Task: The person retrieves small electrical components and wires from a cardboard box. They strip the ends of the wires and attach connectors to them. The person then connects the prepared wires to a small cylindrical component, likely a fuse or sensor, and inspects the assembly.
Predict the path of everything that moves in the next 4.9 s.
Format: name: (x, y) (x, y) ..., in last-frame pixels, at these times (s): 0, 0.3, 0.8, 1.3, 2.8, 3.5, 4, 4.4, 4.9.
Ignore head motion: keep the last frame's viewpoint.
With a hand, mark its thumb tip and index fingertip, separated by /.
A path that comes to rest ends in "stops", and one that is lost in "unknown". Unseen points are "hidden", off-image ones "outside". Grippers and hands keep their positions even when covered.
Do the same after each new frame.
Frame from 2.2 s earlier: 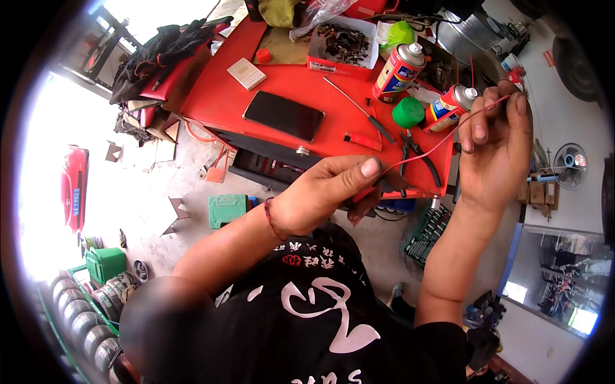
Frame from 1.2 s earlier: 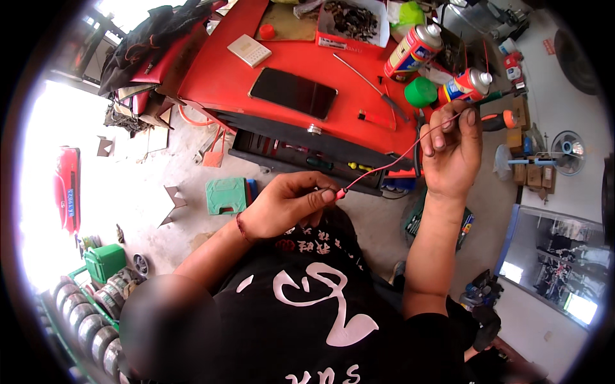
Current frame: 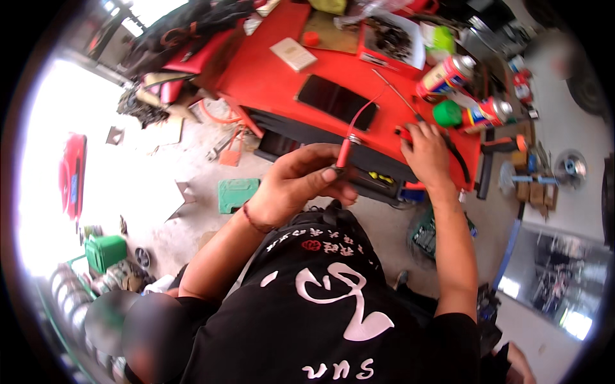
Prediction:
red wire with sleeved connector: (357, 115) (354, 104) (394, 147) (367, 149) (297, 113) (304, 97) (294, 111) (326, 150) (331, 146)
red lighter: (406, 134) (428, 143) (393, 154) (364, 172) hidden (337, 165) (357, 180) (355, 177) (379, 163)
left hand: (332, 173)/(345, 154) (330, 168)/(338, 133) (340, 198)/(326, 141) (327, 204)/(326, 139) (289, 157)/(319, 152) (290, 145)/(329, 139) (283, 159)/(322, 147) (310, 176)/(309, 131) (314, 140)/(313, 136)
right hand: (406, 141)/(409, 127) (421, 132)/(414, 116) (357, 169)/(355, 156) (326, 181)/(330, 161) (333, 150)/(345, 142) (331, 155)/(346, 144) (326, 194)/(330, 157) (342, 171)/(345, 144) (362, 175)/(377, 141)

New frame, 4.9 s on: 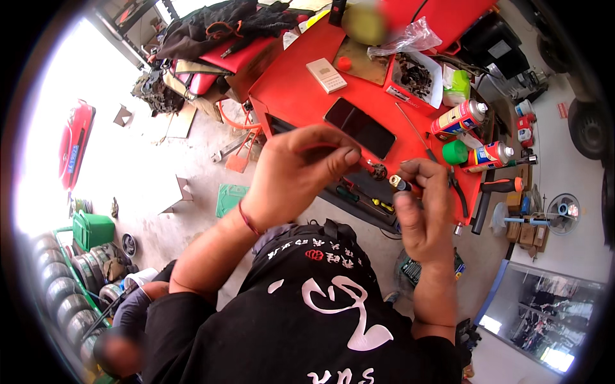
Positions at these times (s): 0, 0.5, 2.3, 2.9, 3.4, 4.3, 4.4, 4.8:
red wire with sleeved connector: (367, 165) (328, 111) (387, 170) (404, 107) (421, 146) (424, 153) stops
red lighter: (406, 186) (402, 186) (415, 206) (406, 187) (390, 186) (390, 177) (391, 177) (399, 177)
left hand: (355, 157)/(351, 154) (360, 161)/(359, 151) (383, 192)/(388, 172) (356, 154)/(362, 140) (351, 150)/(355, 153) (356, 155)/(342, 147) (356, 156)/(343, 148) (359, 163)/(346, 148)
right hand: (388, 194)/(406, 167) (400, 188)/(403, 165) (384, 204)/(414, 183) (411, 173)/(405, 153) (403, 162)/(382, 172) (366, 169)/(383, 168) (365, 169)/(382, 169) (375, 166)/(391, 172)

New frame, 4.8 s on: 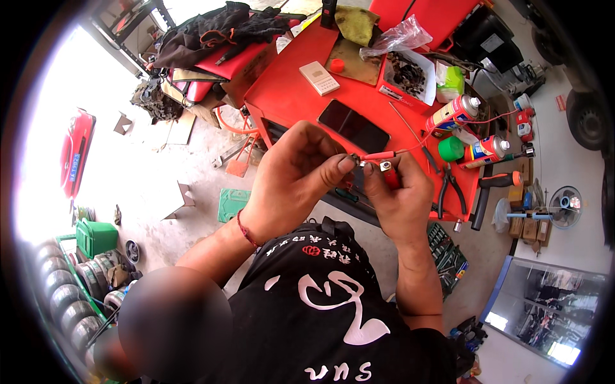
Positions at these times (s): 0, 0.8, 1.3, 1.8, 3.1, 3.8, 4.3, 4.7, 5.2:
red wire with sleeved connector: (415, 147) (417, 147) (417, 146) (409, 158) (423, 146) (353, 134) (271, 266) (196, 319) (212, 354)
red lighter: (390, 175) (398, 175) (391, 179) (387, 176) (397, 175) (375, 172) (299, 240) (262, 312) (254, 360)
left hand: (348, 162)/(336, 149) (351, 165)/(337, 151) (356, 171)/(348, 139) (350, 171)/(356, 156) (352, 164)/(355, 148) (282, 156)/(293, 163) (247, 285)/(251, 269) (228, 341)/(222, 333) (228, 366)/(231, 360)
right hand: (366, 166)/(382, 171) (372, 165)/(385, 174) (365, 172)/(381, 176) (364, 170)/(378, 173) (373, 169)/(385, 173) (344, 184)/(353, 167) (289, 253)/(286, 243) (265, 318)/(257, 310) (232, 360)/(256, 353)

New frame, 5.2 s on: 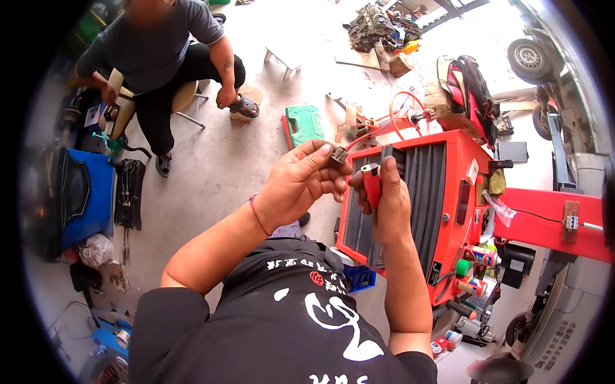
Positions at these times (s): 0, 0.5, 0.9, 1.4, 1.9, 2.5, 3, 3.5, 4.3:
red wire with sleeved connector: (377, 130) (365, 131) (367, 129) (377, 128) (398, 147) (395, 126) (435, 161) (431, 164) (443, 175)
red lighter: (372, 185) (343, 172) (342, 160) (374, 148) (403, 159) (384, 175) (390, 190) (390, 185) (424, 196)
left hand: (325, 148)/(337, 153) (304, 154)/(315, 153) (305, 146)/(313, 146) (319, 144)/(324, 140) (337, 159)/(339, 144) (343, 146)/(344, 121) (371, 173)/(380, 154) (371, 178)/(380, 156) (381, 178)/(379, 173)
right hand: (392, 159)/(358, 185) (354, 156)/(339, 169) (352, 147)/(353, 166) (385, 138)/(377, 158) (380, 152)/(374, 140) (420, 157)/(380, 157) (409, 171)/(376, 176) (413, 170)/(381, 187) (416, 185)/(406, 166)

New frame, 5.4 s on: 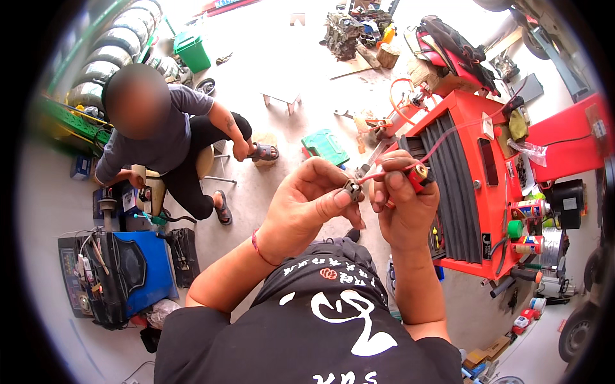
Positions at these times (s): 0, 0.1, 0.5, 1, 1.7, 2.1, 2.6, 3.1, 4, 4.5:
red wire with sleeved connector: (421, 160) (390, 166) (406, 150) (424, 166) (236, 342) (184, 383) outside outside outside outside
red lighter: (415, 180) (411, 175) (402, 192) (420, 196) (272, 325) (174, 370) (157, 380) outside hidden hidden
left hand: (341, 195)/(343, 182) (345, 194)/(343, 176) (362, 189)/(355, 169) (398, 216)/(390, 201) (239, 368)/(239, 351) outside outside outside outside outside
right hand: (395, 171)/(387, 154) (389, 171)/(380, 155) (410, 170)/(397, 177) (423, 173)/(418, 185) (253, 325)/(254, 305) (177, 376)/(172, 367) (149, 380)/(158, 383) outside outside outside

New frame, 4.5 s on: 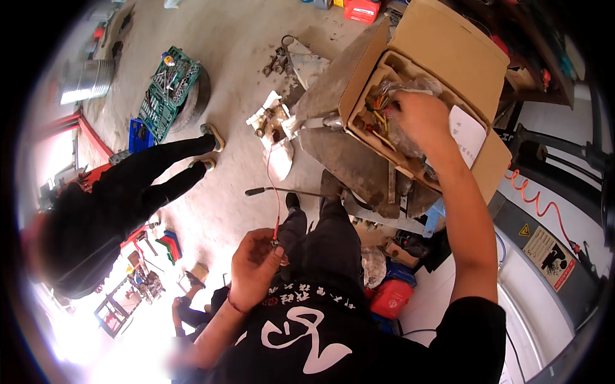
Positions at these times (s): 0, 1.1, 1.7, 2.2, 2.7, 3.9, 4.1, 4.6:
red wire with sleeved connector: (277, 197) (274, 175) (277, 186) (270, 181) (200, 198) (125, 332) (122, 340) (103, 338)
red lighter: hidden hidden hidden hidden (456, 112) (101, 329) (112, 346) (112, 364)
short red heat-shrink tube: hidden hidden hidden hidden hidden (64, 321) (78, 337) (91, 357)
left hand: (281, 249)/(275, 232) (277, 228)/(268, 211) (280, 238)/(270, 217) (270, 237)/(266, 215) (213, 260)/(222, 238) (161, 338)/(163, 325) (143, 350)/(140, 330) (122, 348)/(116, 337)
right hand: (395, 111)/(399, 103) (403, 121)/(393, 110) (400, 116)/(398, 109) (385, 110)/(399, 108) (458, 72)/(457, 74) (65, 328)/(69, 320) (82, 344)/(84, 334) (85, 368)/(80, 348)

